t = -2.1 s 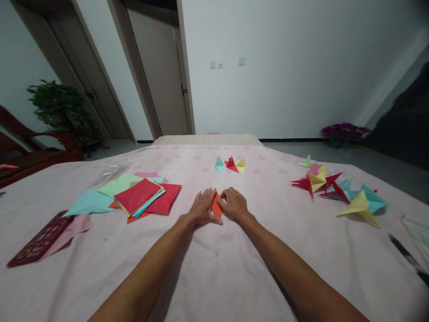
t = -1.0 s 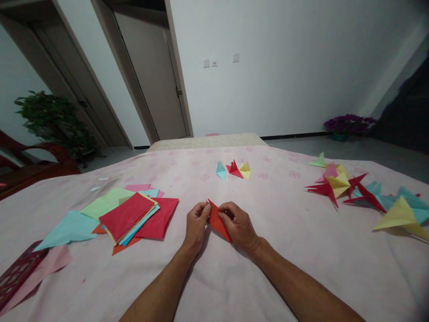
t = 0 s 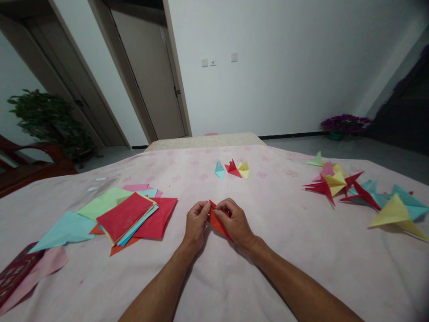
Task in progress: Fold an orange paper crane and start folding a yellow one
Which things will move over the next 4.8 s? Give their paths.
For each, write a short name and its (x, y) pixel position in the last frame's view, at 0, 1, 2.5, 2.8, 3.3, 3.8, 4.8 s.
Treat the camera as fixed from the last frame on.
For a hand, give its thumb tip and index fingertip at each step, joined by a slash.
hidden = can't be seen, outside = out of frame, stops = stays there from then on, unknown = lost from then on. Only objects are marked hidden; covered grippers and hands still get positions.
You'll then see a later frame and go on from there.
left hand: (210, 204)/(212, 207) (211, 206)/(208, 207) (212, 206)/(209, 208) (212, 206)/(210, 208) (212, 205)/(209, 208) (216, 208)/(211, 201) (203, 197)/(208, 194)

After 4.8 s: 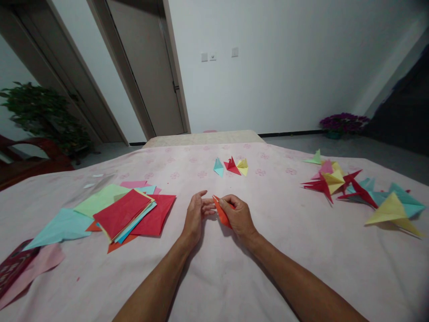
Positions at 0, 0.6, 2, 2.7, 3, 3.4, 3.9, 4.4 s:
left hand: (202, 195)/(207, 192) (214, 205)/(207, 198) (211, 218)/(215, 209) (211, 212)/(214, 210) (210, 209)/(212, 211) (213, 207)/(210, 209) (214, 206)/(213, 197) (216, 207)/(219, 197)
right hand: (220, 200)/(220, 207) (223, 205)/(224, 190) (226, 213)/(218, 210) (226, 211)/(222, 210) (225, 208)/(225, 209) (225, 206)/(226, 209) (224, 208)/(222, 204) (224, 209)/(219, 205)

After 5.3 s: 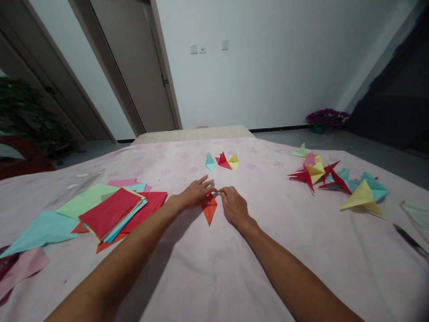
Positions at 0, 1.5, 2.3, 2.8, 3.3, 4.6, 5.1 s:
left hand: (208, 203)/(218, 192) (209, 200)/(208, 202) (205, 203)/(203, 205) (205, 201)/(207, 196) (206, 204)/(212, 194) (211, 208)/(209, 195) (215, 217)/(211, 193)
right hand: (224, 193)/(220, 192) (218, 202)/(214, 204) (216, 202)/(219, 204) (217, 202)/(215, 197) (216, 202)/(211, 197) (222, 204)/(214, 199) (216, 210)/(214, 201)

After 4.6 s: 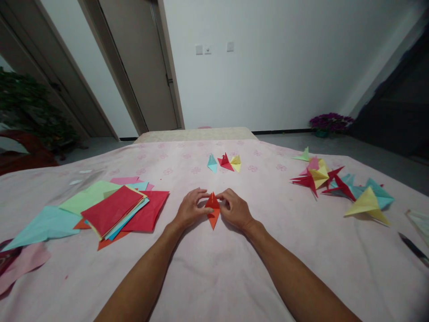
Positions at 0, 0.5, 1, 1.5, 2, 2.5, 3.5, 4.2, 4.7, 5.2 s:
left hand: (212, 209)/(211, 196) (216, 219)/(213, 194) (208, 207)/(209, 207) (205, 205)/(203, 202) (209, 208)/(207, 208) (205, 201)/(205, 202) (215, 215)/(213, 197) (214, 215)/(210, 191) (211, 204)/(210, 198) (205, 197)/(205, 199)
right hand: (224, 206)/(216, 200) (218, 211)/(216, 203) (218, 208)/(219, 208) (215, 207)/(215, 210) (218, 206)/(210, 205) (221, 201)/(218, 194) (215, 210)/(214, 202) (214, 210)/(214, 197) (217, 212)/(214, 202) (217, 200)/(216, 198)

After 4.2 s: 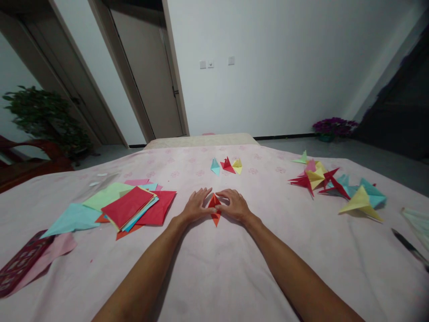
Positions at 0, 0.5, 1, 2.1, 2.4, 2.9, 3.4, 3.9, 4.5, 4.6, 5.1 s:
left hand: (216, 212)/(212, 191) (214, 201)/(213, 196) (208, 195)/(208, 197) (212, 193)/(212, 198) stops
right hand: (217, 207)/(217, 196) (219, 209)/(216, 200) (219, 198)/(218, 196) stops

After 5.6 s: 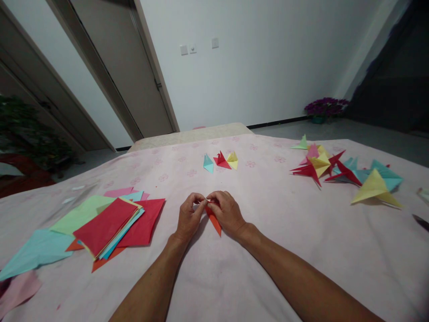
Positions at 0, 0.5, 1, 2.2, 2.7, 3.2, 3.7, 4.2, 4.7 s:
left hand: (206, 201)/(205, 203) (206, 201)/(205, 202) (206, 200)/(205, 202) (212, 207)/(211, 204) (219, 219)/(215, 197) (219, 221)/(210, 194) (218, 224)/(211, 197) (216, 234)/(210, 194) (202, 232)/(195, 208)
right hand: (210, 203)/(208, 202) (210, 203)/(210, 205) (212, 203)/(211, 205) (214, 202)/(211, 201) (216, 209)/(215, 201) (217, 212)/(215, 198) (216, 215)/(213, 199) (213, 220)/(213, 195) (222, 201)/(218, 189)

